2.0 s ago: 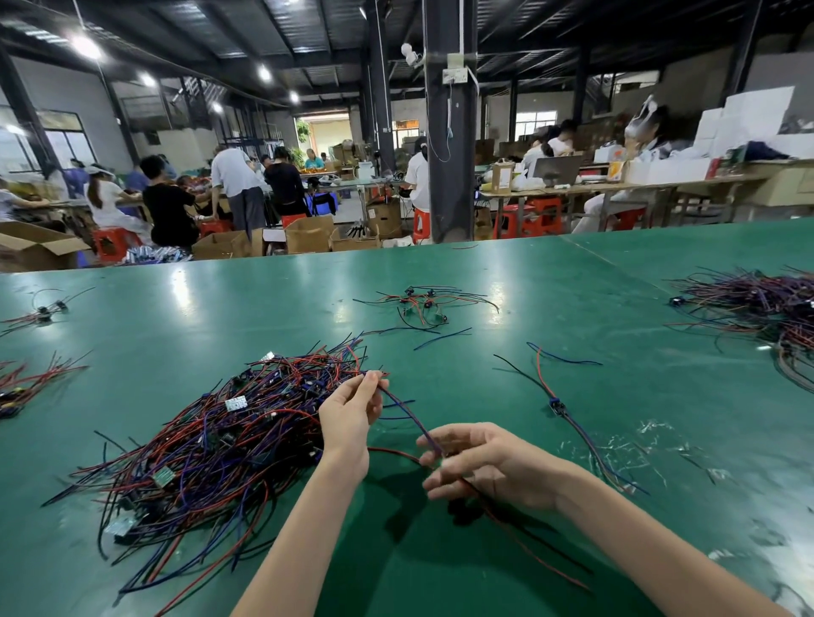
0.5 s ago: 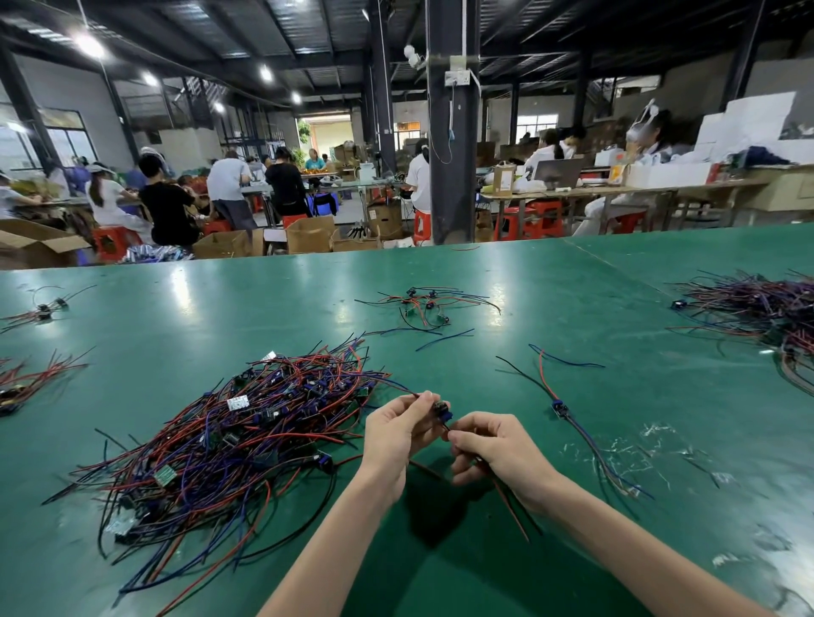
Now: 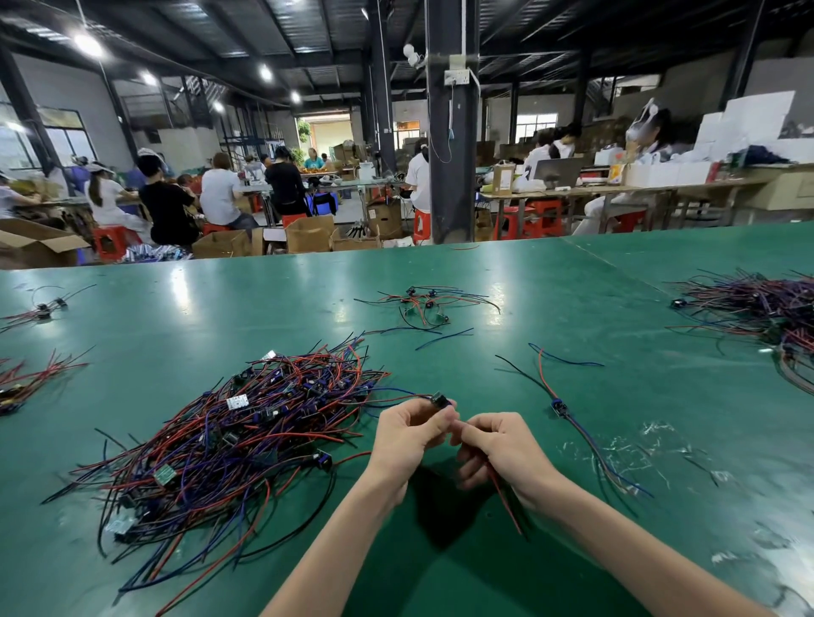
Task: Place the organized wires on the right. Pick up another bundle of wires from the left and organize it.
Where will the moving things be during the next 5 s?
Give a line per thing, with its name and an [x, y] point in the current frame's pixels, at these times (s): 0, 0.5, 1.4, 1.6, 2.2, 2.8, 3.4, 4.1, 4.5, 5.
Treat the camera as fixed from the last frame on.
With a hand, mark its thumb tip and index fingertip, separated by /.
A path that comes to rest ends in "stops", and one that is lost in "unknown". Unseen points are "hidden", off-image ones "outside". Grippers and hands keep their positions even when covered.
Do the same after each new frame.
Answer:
small circuit module with red, black and blue wires: [440, 403] [417, 390] [373, 377] [373, 378] [430, 397] [558, 343] [575, 406] stops
left hand: [454, 413]/[456, 411] [429, 403]/[423, 389] [379, 386]/[363, 372] [379, 386]/[364, 374] [438, 410]/[424, 391] [439, 409]/[441, 400] [433, 411]/[442, 405] [446, 423]/[454, 416] [390, 455]/[387, 424] [328, 432]/[341, 417]
right hand: [450, 426]/[454, 447] [447, 444]/[451, 460] [435, 461]/[419, 464] [433, 464]/[422, 473] [440, 433]/[433, 457] [550, 370]/[541, 382] [594, 427]/[595, 426] [583, 406]/[589, 410] [575, 389]/[582, 389] [536, 393]/[530, 397]

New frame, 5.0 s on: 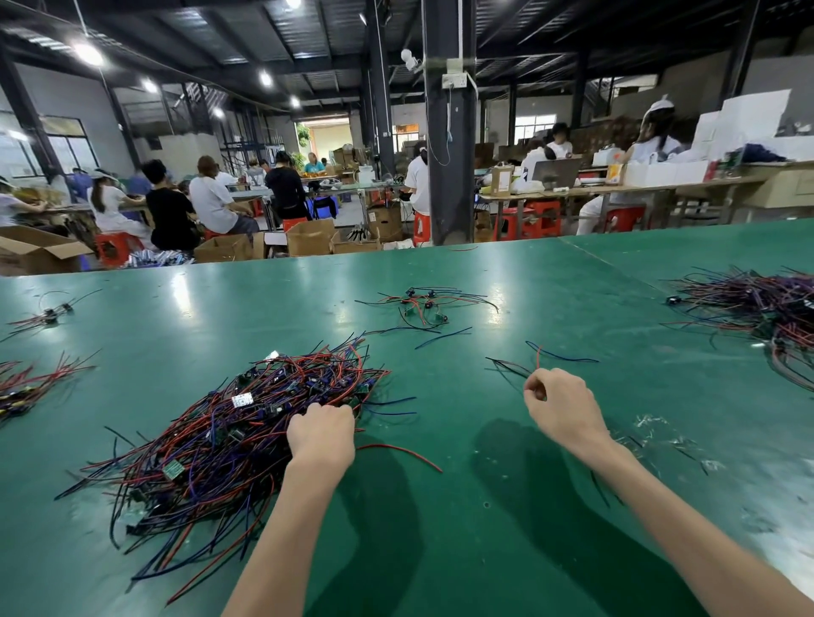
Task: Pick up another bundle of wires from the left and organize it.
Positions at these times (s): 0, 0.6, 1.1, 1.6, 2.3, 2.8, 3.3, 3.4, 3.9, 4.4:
small circuit module with red, black and blue wires: hidden [436, 408] [460, 424] [462, 434] [460, 436] [462, 436] [461, 432] [461, 432] [464, 438] [465, 442]
left hand: [330, 428]/[343, 414] [441, 406]/[439, 402] [473, 438]/[466, 427] [458, 413]/[460, 414] [452, 408]/[453, 416] [444, 398]/[448, 413] [444, 396]/[444, 406] [445, 398]/[445, 405] [451, 401]/[450, 410] [446, 394]/[447, 408]
right hand: [532, 389]/[527, 393] [469, 424]/[469, 427] [458, 419]/[457, 429] [460, 427]/[451, 433] [450, 423]/[446, 441] [457, 424]/[440, 444] [452, 422]/[447, 436] [452, 422]/[445, 437] [450, 420]/[448, 438] [450, 425]/[448, 444]

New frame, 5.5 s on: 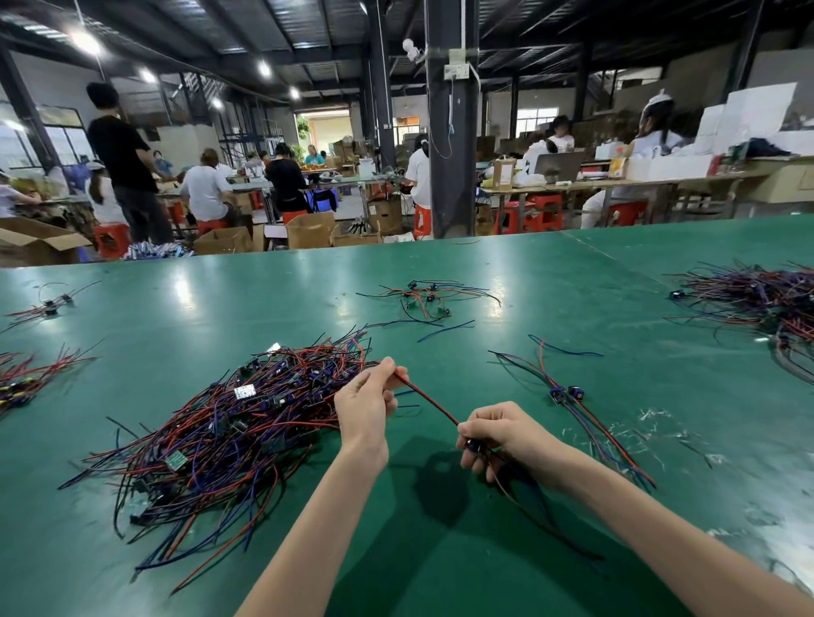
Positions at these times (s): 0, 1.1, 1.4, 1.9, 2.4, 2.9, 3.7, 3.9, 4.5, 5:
small circuit module with red, black and blue wires: [476, 445] [473, 457] [475, 459] [477, 449] [472, 442] [483, 402] [480, 396] [470, 393] [441, 379] [434, 386]
left hand: [392, 361]/[402, 368] [393, 364]/[397, 373] [388, 359]/[398, 371] [386, 359]/[393, 359] [378, 358]/[385, 360] [466, 392]/[482, 411] [492, 417]/[500, 420] [481, 411]/[487, 409] [462, 391]/[461, 392] [454, 393]/[438, 401]
right hand: [457, 430]/[463, 447] [451, 445]/[459, 460] [453, 447]/[460, 463] [456, 435]/[462, 453] [451, 426]/[453, 446] [474, 384]/[465, 390] [479, 383]/[466, 386] [473, 383]/[459, 391] [449, 411]/[446, 419] [444, 431]/[455, 443]

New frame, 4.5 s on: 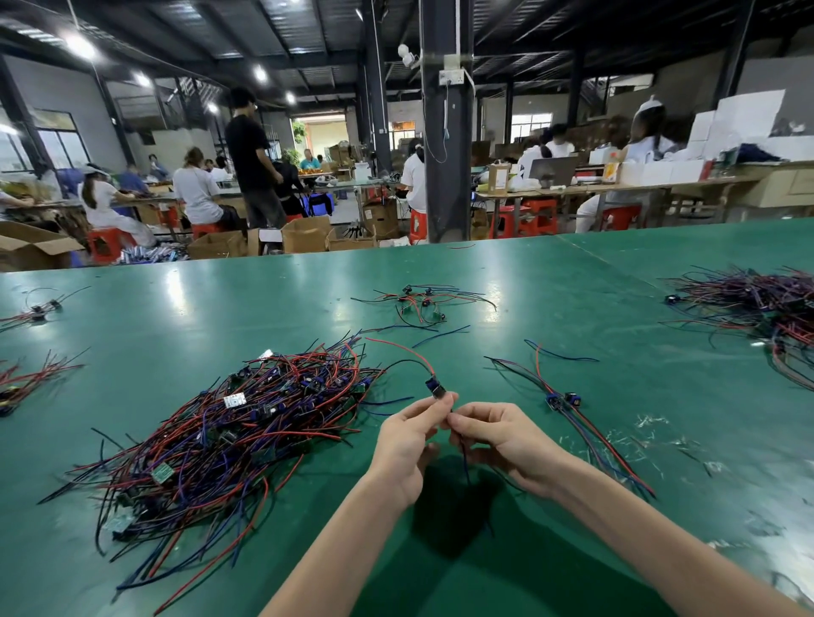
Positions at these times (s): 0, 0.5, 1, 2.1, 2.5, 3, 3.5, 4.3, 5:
small circuit module with red, black and blue wires: [435, 387] [429, 394] [420, 393] [388, 382] [377, 378] [382, 379] [385, 380] [380, 376] [436, 398]
left hand: [457, 399]/[456, 400] [449, 401]/[433, 409] [441, 399]/[432, 408] [414, 379]/[401, 391] [399, 373]/[394, 384] [405, 372]/[402, 380] [407, 374]/[403, 382] [403, 372]/[397, 381] [464, 401]/[455, 413]
right hand: [444, 420]/[440, 428] [439, 441]/[450, 454] [441, 459]/[447, 461] [441, 466]/[452, 465] [447, 451]/[458, 454] [461, 439]/[467, 444] [466, 450]/[471, 452] [458, 476]/[453, 466] [451, 430]/[452, 434]

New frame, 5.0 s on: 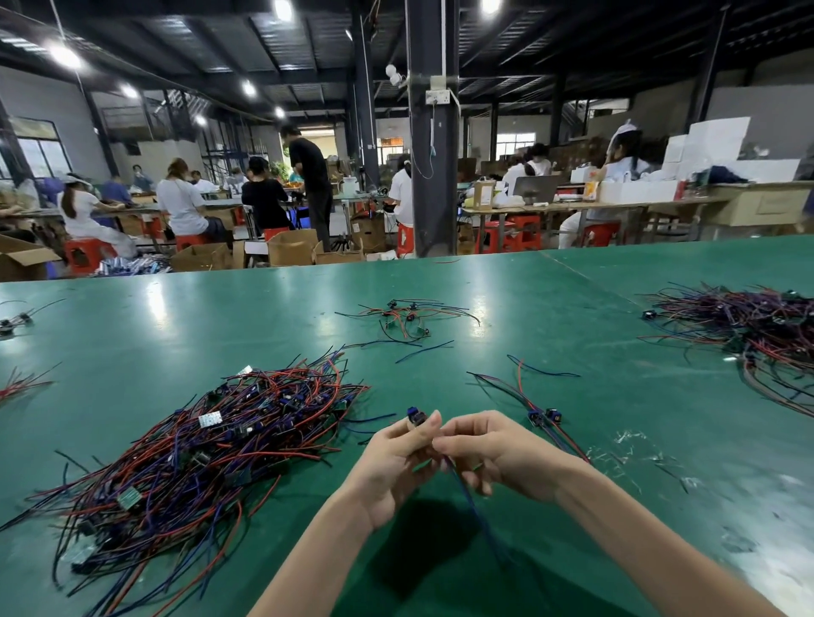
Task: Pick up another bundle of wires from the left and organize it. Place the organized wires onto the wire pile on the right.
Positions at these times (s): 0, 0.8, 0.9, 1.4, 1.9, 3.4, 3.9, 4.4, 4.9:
small circuit module with red, black and blue wires: [416, 417] [552, 400] [554, 417] [540, 415] stops
small circuit module with red, black and blue wires: hidden hidden hidden hidden hidden [433, 421] [430, 433] [432, 439] [437, 451]
left hand: [444, 420]/[435, 432] [425, 419]/[439, 417] [423, 419]/[439, 418] [429, 425]/[442, 425] [296, 396]/[296, 387] [428, 413]/[420, 398] [432, 419]/[433, 425] [432, 429]/[434, 434] [446, 430]/[447, 441]
right hand: [432, 449]/[432, 454] [584, 419]/[570, 421] [582, 426]/[574, 429] [559, 421]/[559, 406] [476, 454]/[451, 424] [436, 411]/[430, 422] [431, 423]/[430, 420] [433, 418]/[438, 419] [437, 420]/[442, 418]

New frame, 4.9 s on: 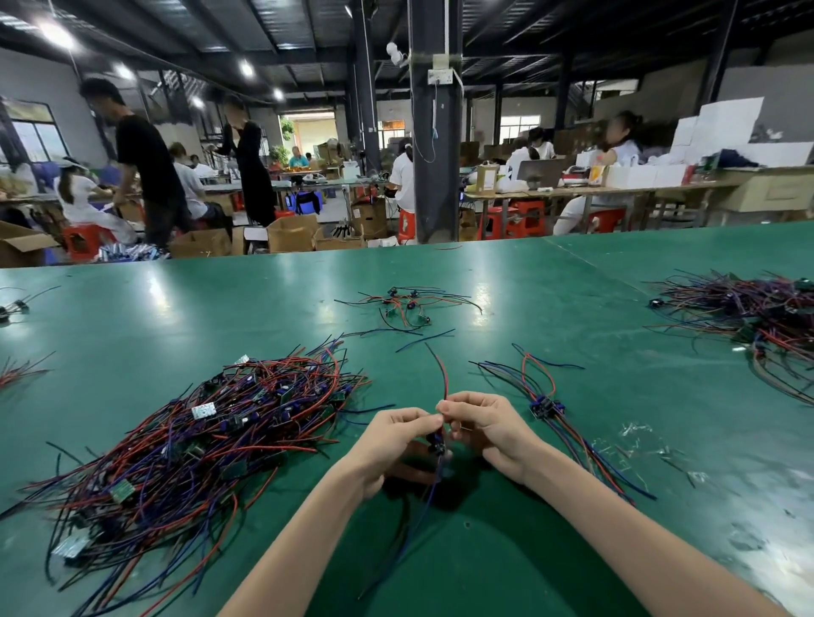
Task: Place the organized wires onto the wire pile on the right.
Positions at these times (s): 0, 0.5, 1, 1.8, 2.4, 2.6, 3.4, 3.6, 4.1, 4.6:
small circuit module with red, black and blue wires: [436, 443] [433, 445] [432, 455] [430, 458] [434, 469] [439, 472] [428, 435] [412, 420] [428, 403] [425, 404]
left hand: [446, 422]/[446, 433] [443, 426]/[438, 432] [442, 439]/[436, 445] [443, 443]/[442, 451] [451, 456]/[447, 464] [454, 457]/[450, 467] [437, 416]/[434, 424] [412, 395]/[413, 403] [436, 417]/[444, 423] [440, 421]/[445, 426]
right hand: [437, 411]/[442, 409] [433, 408]/[439, 406] [438, 398]/[447, 405] [445, 396]/[451, 397] [459, 386]/[465, 400] [467, 387]/[471, 397] [468, 379]/[462, 393] [416, 442]/[415, 453] [426, 428]/[416, 432] [426, 431]/[414, 435]

